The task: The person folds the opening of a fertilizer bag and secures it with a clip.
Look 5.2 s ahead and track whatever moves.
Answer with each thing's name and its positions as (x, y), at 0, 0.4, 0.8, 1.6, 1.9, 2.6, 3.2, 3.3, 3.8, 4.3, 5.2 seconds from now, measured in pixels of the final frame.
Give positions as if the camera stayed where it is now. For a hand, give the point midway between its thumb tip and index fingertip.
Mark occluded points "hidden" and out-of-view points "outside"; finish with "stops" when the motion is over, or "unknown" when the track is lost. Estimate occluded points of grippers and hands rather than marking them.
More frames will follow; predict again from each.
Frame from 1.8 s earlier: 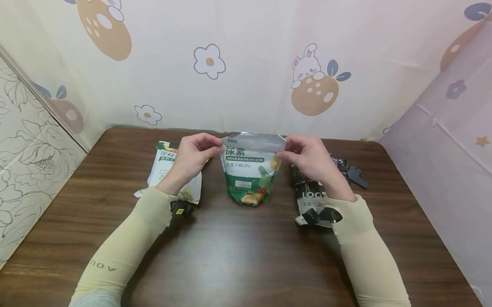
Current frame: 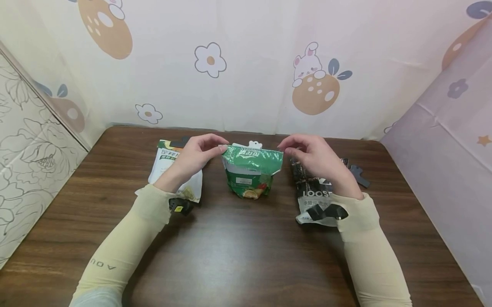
left hand: (234, 145) (234, 147) (234, 148) (236, 150) (235, 150) (235, 152) (236, 153) stops
right hand: (290, 150) (287, 149) (269, 143) (239, 151) (242, 153) (267, 156) (282, 159) (284, 160) (285, 162) (288, 161) (298, 148)

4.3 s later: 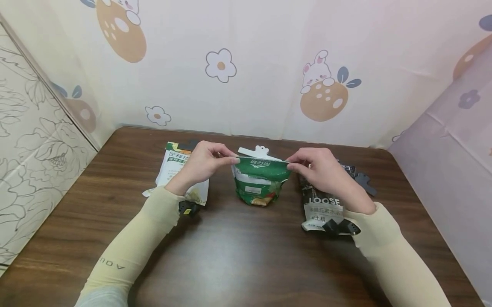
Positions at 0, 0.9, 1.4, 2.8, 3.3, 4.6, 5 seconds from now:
white bag clip: (261, 153) (261, 153) (261, 153) (258, 153) (259, 152) (269, 140) (262, 144)
right hand: (295, 167) (305, 155) (287, 152) (270, 152) (271, 153) (279, 130) (272, 133)

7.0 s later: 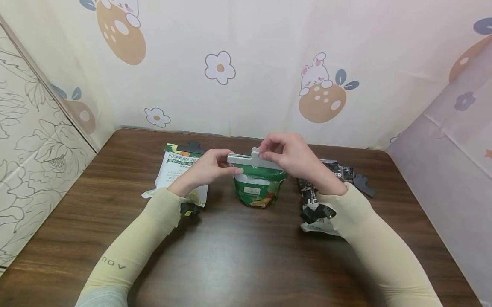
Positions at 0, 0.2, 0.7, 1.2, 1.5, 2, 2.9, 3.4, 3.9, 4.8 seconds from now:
white bag clip: (258, 159) (258, 162) (260, 160) (261, 161) (261, 161) (262, 161) (264, 155) (261, 158) (259, 164) (269, 168)
left hand: (249, 167) (249, 168) (243, 170) (239, 175) (241, 181) (241, 181) (242, 179) (242, 177) (245, 178) (242, 182)
right hand: (269, 155) (268, 153) (277, 152) (291, 167) (285, 183) (285, 185) (287, 184) (285, 179) (283, 179) (289, 184)

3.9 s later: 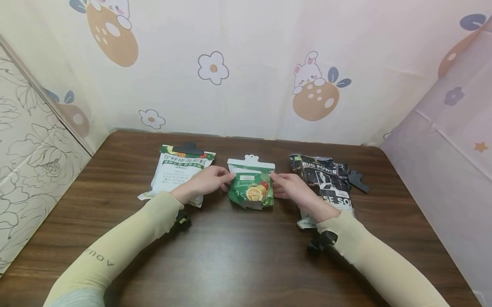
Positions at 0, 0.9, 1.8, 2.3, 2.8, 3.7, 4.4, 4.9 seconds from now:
white bag clip: (251, 163) (233, 163) stops
left hand: (241, 177) (238, 182) (276, 171) (295, 163) (306, 156) (313, 156) (307, 156) (310, 151)
right hand: (279, 177) (285, 182) (302, 177) (328, 168) (345, 164) (359, 174) (353, 182) (356, 179)

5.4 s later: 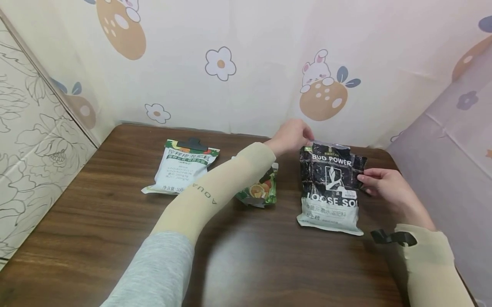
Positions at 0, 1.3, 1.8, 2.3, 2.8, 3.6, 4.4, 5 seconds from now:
black and white fertilizer bag: (331, 187) (332, 171) (332, 173) (331, 174) (329, 175) stops
left hand: (321, 142) (333, 133) (336, 140) (365, 142) (368, 147) (354, 144) (358, 147) (359, 150)
right hand: (365, 177) (379, 171) (376, 174) (376, 175) (375, 175) (372, 151) (359, 152) (364, 163)

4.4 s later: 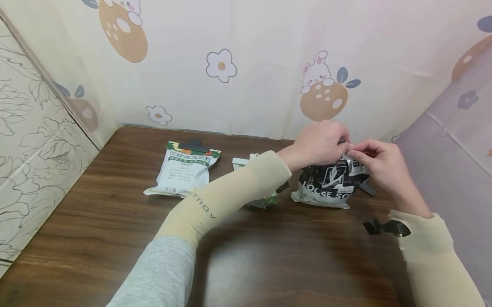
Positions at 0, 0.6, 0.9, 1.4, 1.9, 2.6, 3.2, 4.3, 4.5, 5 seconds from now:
left hand: (359, 147) (359, 150) (358, 151) (356, 151) (356, 151) (357, 151) (355, 151) (356, 161) stops
right hand: (359, 152) (365, 163) (367, 167) (369, 169) (371, 170) (382, 170) (376, 169) (373, 177) (373, 175) (378, 169)

